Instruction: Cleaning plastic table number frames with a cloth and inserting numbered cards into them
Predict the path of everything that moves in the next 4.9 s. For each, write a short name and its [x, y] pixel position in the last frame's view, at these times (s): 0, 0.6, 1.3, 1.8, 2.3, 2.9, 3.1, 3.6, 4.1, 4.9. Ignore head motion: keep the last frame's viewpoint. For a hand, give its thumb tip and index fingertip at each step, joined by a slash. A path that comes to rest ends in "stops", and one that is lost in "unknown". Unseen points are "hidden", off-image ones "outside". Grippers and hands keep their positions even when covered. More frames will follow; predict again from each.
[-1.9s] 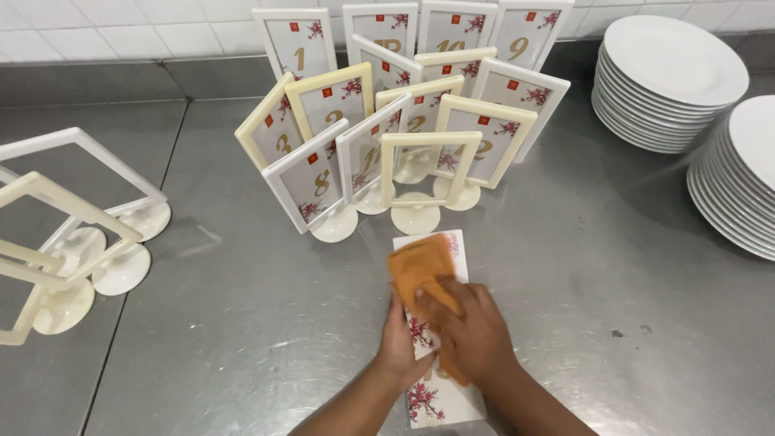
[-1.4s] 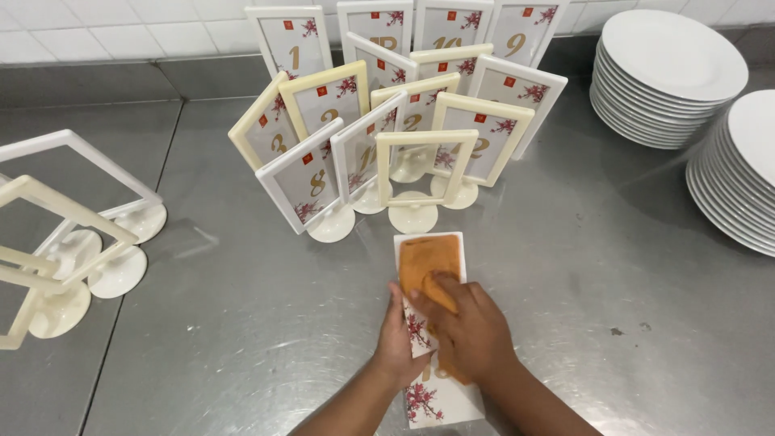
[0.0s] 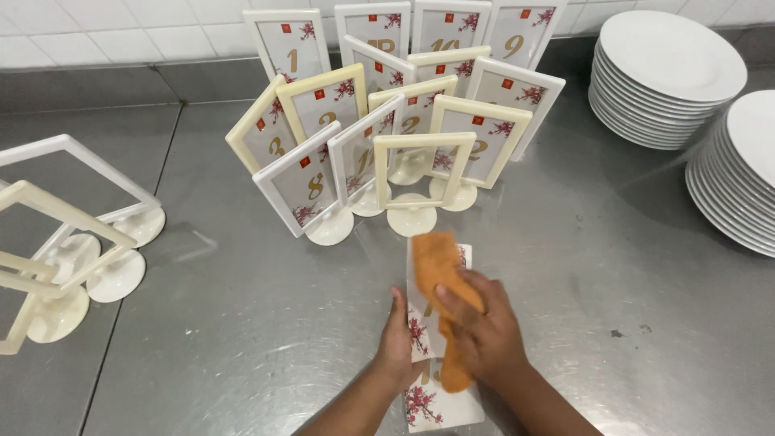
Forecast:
orange cloth: [444, 291] [412, 314] [431, 293] [433, 291] [427, 291] [421, 302] [462, 285] [450, 291] [480, 270] [527, 300]
number 7 card: [434, 303] [419, 277] [426, 291] [443, 304] [443, 304] [429, 292] [432, 297] [418, 289] [432, 287] [472, 278]
left hand: [390, 285]/[415, 285] [392, 293]/[425, 286] [382, 284]/[436, 273] [407, 293]/[448, 287] [405, 290]/[455, 283] [399, 286]/[431, 289] [402, 285]/[449, 274] [395, 284]/[435, 268] [422, 293]/[430, 280] [433, 298]/[438, 300]
right hand: [448, 312]/[442, 290] [433, 336]/[411, 327] [439, 322]/[415, 304] [447, 321]/[422, 303] [446, 319]/[419, 305] [438, 332]/[415, 312] [477, 303]/[453, 275] [461, 312]/[441, 284] [493, 290]/[474, 265] [502, 280]/[514, 240]

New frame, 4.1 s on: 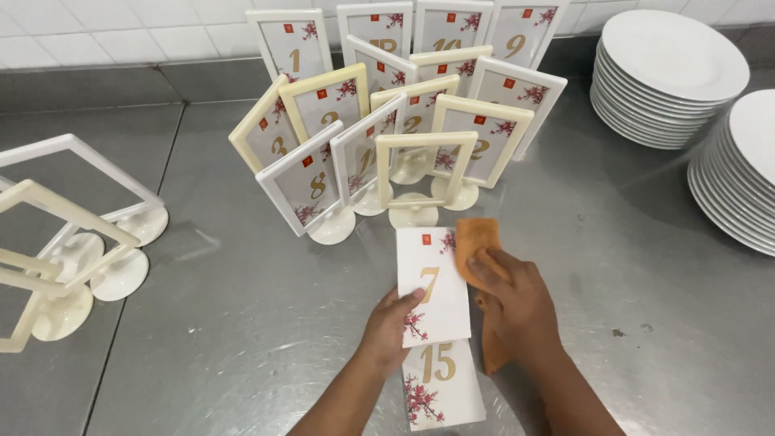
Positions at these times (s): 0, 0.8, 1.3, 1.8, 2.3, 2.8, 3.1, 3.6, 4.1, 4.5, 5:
orange cloth: [481, 269] [527, 299] stops
number 7 card: [432, 286] [473, 277] [483, 276] [485, 279] [485, 279] [485, 279] [485, 279] [485, 279] [485, 279] [482, 243] [546, 188]
cream plastic frame with stand: [424, 172] [424, 172] [424, 172] [424, 172] [414, 237] [426, 254] [428, 255] [430, 255] [394, 241] [383, 241] [389, 247]
left hand: [423, 292]/[431, 279] [434, 297]/[438, 299] [372, 237]/[369, 216] [375, 219]/[368, 192] [362, 246]/[366, 230] [380, 264]/[382, 247] [380, 267]/[377, 251] [383, 269]/[381, 253] [352, 261]/[343, 245] [343, 253]/[336, 238] [346, 257]/[337, 239]
right hand: [493, 289]/[474, 264] [503, 279]/[514, 239] [490, 252]/[504, 210] [453, 227]/[463, 184] [436, 258]/[440, 220] [450, 252]/[460, 246] [455, 258]/[463, 253] [466, 250]/[474, 244] [495, 242]/[520, 209] [521, 225]/[525, 217] [573, 212]/[584, 200]

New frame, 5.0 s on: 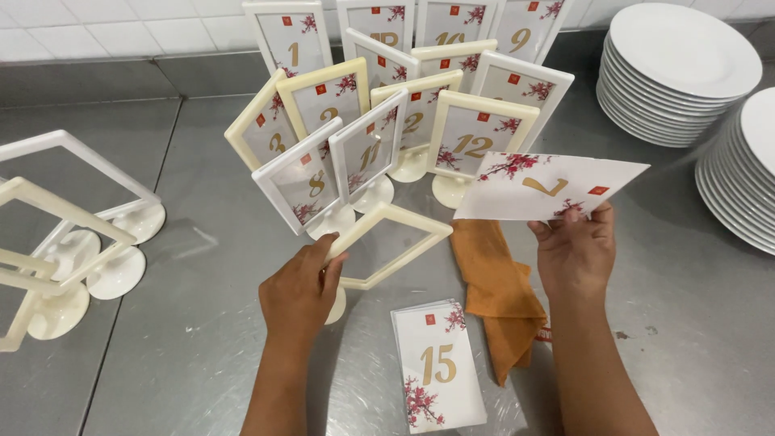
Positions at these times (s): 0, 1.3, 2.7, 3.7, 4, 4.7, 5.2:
number 7 card: [547, 188] [450, 245] [425, 224] [417, 214] [423, 175] stops
cream plastic frame with stand: [385, 247] [408, 259] [425, 234] [418, 212] [424, 174] stops
clear plastic sheet: hidden hidden hidden hidden hidden [440, 364] [437, 342]
left hand: [342, 256]/[333, 238] [364, 270]/[360, 249] [390, 250]/[391, 239] [372, 243]/[369, 227] [393, 232]/[372, 199] [428, 321]/[402, 282] [420, 296]/[415, 292]
right hand: [575, 211]/[586, 199] [511, 240]/[504, 234] [444, 237]/[450, 210] [451, 228]/[450, 224] [451, 197]/[450, 189] [437, 324]/[457, 284] [452, 292]/[457, 278]

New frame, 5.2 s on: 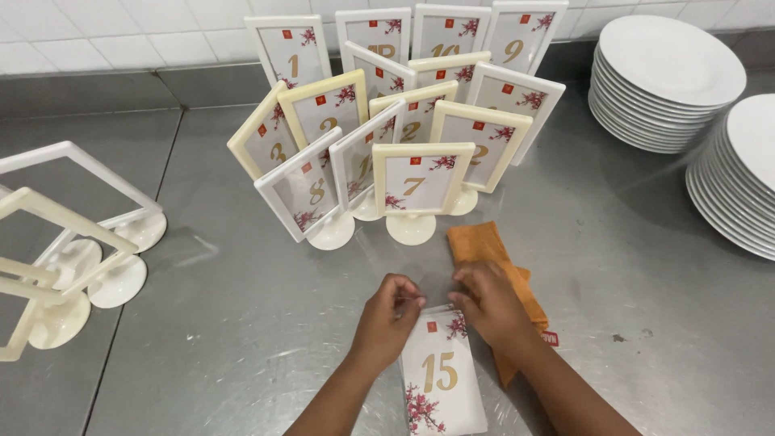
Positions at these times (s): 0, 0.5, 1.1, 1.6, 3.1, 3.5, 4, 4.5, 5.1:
orange cloth: [494, 266] [494, 266] [505, 260] [473, 270] [422, 295] [473, 268] [460, 273] stops
clear plastic sheet: [437, 345] [441, 305] [425, 301] [432, 305] [412, 307] [426, 301] [418, 298] [404, 289] [411, 294]
left hand: [421, 300]/[415, 295] [414, 300]/[454, 278] [389, 275]/[425, 248] [400, 282]/[443, 261] [392, 277]/[443, 267] [396, 273]/[439, 254] [388, 271]/[435, 249] [373, 265]/[418, 243] [382, 271]/[424, 246]
right hand: [452, 295]/[457, 282] [483, 268]/[477, 243] [511, 277]/[499, 236] [468, 294]/[446, 269] [419, 330]/[407, 319] [484, 288]/[458, 264] [469, 295]/[450, 270] [466, 299]/[446, 279] [481, 293]/[449, 272]

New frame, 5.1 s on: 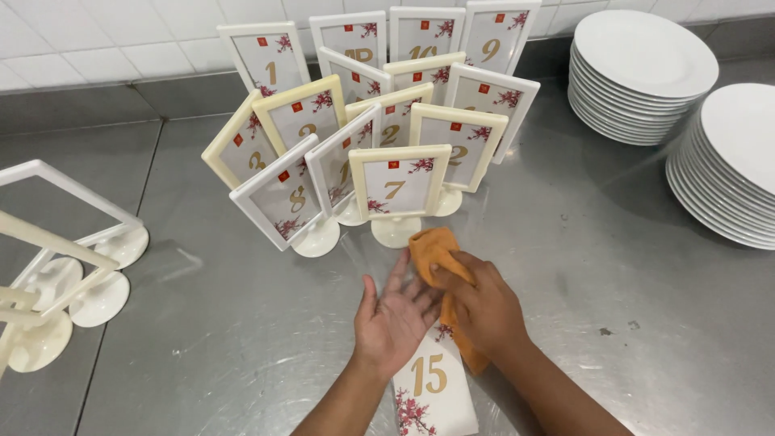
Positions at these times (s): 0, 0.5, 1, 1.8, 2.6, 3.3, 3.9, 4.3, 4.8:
orange cloth: [441, 272] [439, 274] [444, 274] [498, 272] [506, 283] [488, 273] [460, 278] [411, 295] [391, 312]
clear plastic sheet: [397, 297] [391, 287] [412, 305] [414, 291] [404, 294] [399, 296] [425, 308] [413, 307] [398, 301]
left hand: [367, 275]/[409, 248] [362, 272]/[409, 246] [377, 278]/[427, 257] [413, 290]/[417, 255] [386, 280]/[391, 250] [371, 284]/[406, 249] [402, 289]/[435, 265] [379, 284]/[427, 264] [361, 279]/[397, 249]
right hand: [468, 292]/[435, 272] [462, 293]/[437, 277] [464, 294]/[442, 272] [506, 261]/[498, 233] [426, 328]/[418, 293] [494, 276]/[477, 253] [474, 288]/[457, 252] [431, 331]/[404, 314] [409, 352]/[382, 334]

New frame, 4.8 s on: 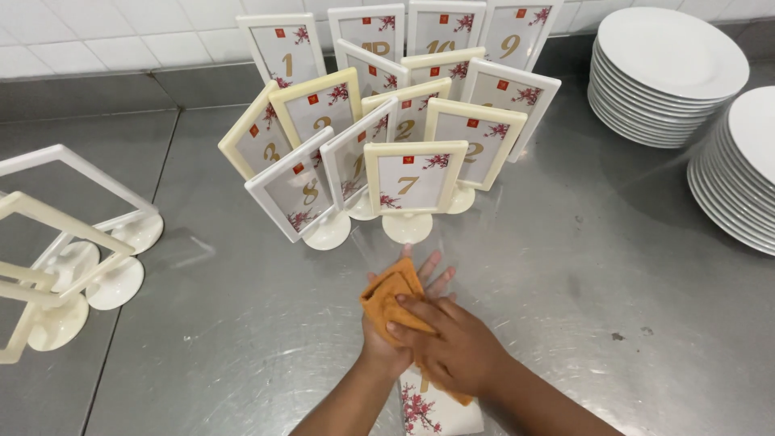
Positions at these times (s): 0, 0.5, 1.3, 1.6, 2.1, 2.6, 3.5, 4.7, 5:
orange cloth: [400, 308] [388, 316] [431, 281] [391, 320] [402, 301] [488, 260] [500, 271] stops
number 7 card: [413, 180] [413, 180] [413, 180] [413, 180] [413, 180] [413, 180] [413, 180] [423, 228] [426, 250]
cream plastic frame with stand: [413, 179] [413, 179] [413, 179] [413, 179] [413, 179] [413, 179] [413, 179] [420, 228] [426, 252]
clear plastic sheet: [407, 297] [398, 287] [392, 287] [393, 279] [414, 301] [422, 282] [477, 273] hidden hidden
left hand: [371, 273]/[407, 245] [364, 271]/[400, 239] [357, 267]/[397, 237] [359, 270]/[402, 239] [400, 285]/[427, 254] [422, 293]/[418, 246] [433, 285]/[434, 260] [369, 242]/[371, 235] [373, 257]/[378, 248]
right hand: [416, 347]/[391, 329] [422, 344]/[394, 338] [458, 306]/[432, 287] [426, 344]/[395, 338] [430, 332]/[402, 320] [502, 272]/[495, 238] [518, 263]/[536, 218] [443, 255]/[455, 204] [440, 256]/[447, 236]

